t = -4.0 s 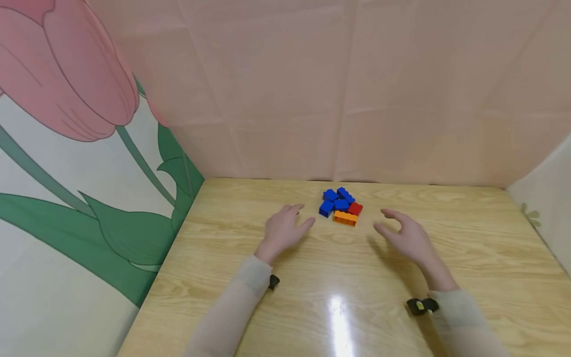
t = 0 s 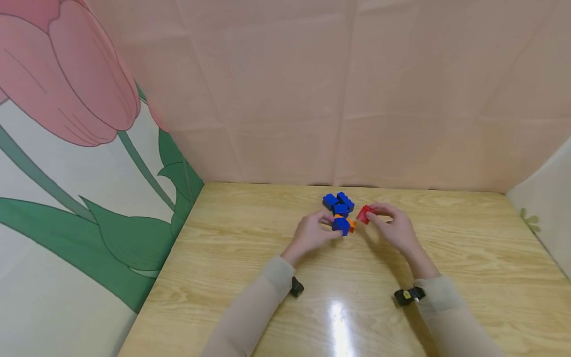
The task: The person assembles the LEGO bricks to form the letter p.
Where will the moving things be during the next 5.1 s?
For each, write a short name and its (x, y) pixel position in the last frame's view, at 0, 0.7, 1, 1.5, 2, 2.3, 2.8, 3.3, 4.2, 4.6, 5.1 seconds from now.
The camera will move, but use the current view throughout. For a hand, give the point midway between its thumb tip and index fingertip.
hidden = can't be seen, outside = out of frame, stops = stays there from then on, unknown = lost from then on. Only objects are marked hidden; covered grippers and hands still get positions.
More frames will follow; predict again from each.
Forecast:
blue square LEGO brick: (341, 226) (344, 237) (344, 238) (344, 239) (344, 241) stops
red square LEGO brick: (365, 214) (365, 220) (364, 222) (360, 224) (351, 227) (348, 230) stops
left hand: (350, 228) (352, 238) (352, 239) (353, 240) (352, 240) (352, 240) (352, 240) (352, 240) (353, 240) stops
right hand: (379, 210) (379, 216) (377, 218) (374, 219) (365, 225) (361, 227) (360, 227) (358, 227) (357, 228) (357, 228) (366, 216)

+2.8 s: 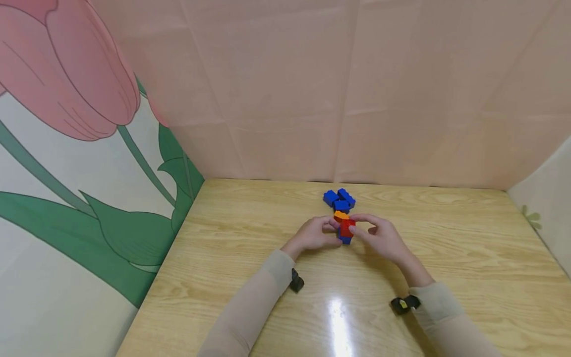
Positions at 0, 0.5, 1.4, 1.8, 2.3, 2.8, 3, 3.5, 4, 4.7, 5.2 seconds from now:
flat orange LEGO brick: (342, 216) (342, 216) (342, 216) (342, 216) (342, 216) (342, 216) (346, 216) (347, 217) (348, 215) (354, 214) (358, 214)
right hand: (360, 223) (358, 224) (357, 225) (358, 224) (367, 212) (363, 215) (362, 217) (361, 220) (361, 219) (367, 219) (372, 217)

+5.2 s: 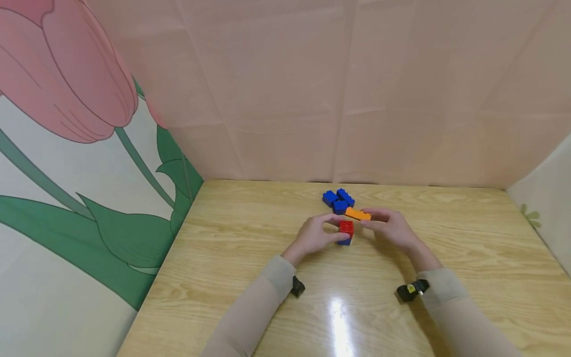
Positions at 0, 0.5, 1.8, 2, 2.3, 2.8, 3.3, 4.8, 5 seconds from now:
right hand: (372, 217) (376, 215) (371, 224) (371, 224) (370, 225) (369, 227) (370, 226) (358, 204) (355, 205)

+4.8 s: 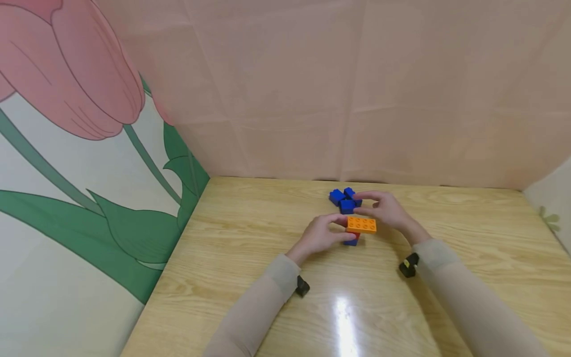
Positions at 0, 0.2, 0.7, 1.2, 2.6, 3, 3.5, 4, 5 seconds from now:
blue square LEGO brick: (347, 206) (347, 206) (348, 207) (351, 209) (373, 219) (374, 220) (375, 219) (377, 212) (363, 208)
right hand: (365, 204) (362, 204) (360, 206) (362, 207) (386, 219) (387, 222) (388, 221) (391, 215) (374, 207)

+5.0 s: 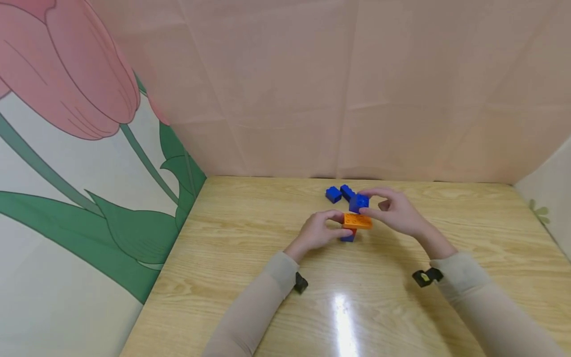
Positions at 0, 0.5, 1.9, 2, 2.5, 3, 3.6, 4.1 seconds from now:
blue square LEGO brick: (360, 203) (354, 210) (351, 217) stops
right hand: (371, 203) (363, 208) (362, 214) (363, 215) (363, 215) (364, 212) (360, 190) (346, 190)

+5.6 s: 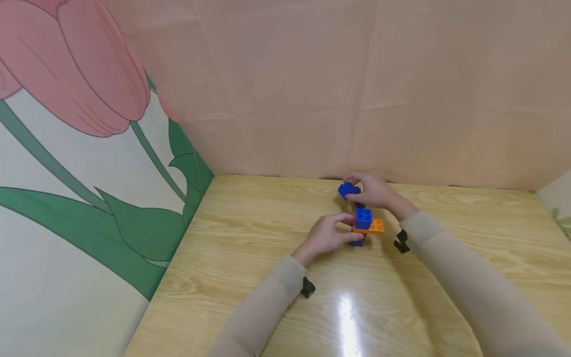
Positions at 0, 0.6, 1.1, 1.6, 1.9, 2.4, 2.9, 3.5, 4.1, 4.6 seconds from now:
blue square LEGO brick: (346, 190) (361, 186) (374, 189) (384, 199) (384, 207) (385, 214) (386, 217) stops
right hand: (356, 190) (369, 185) (384, 187) (395, 199) (397, 207) (398, 214) (398, 217) (398, 220) (399, 219) (405, 196)

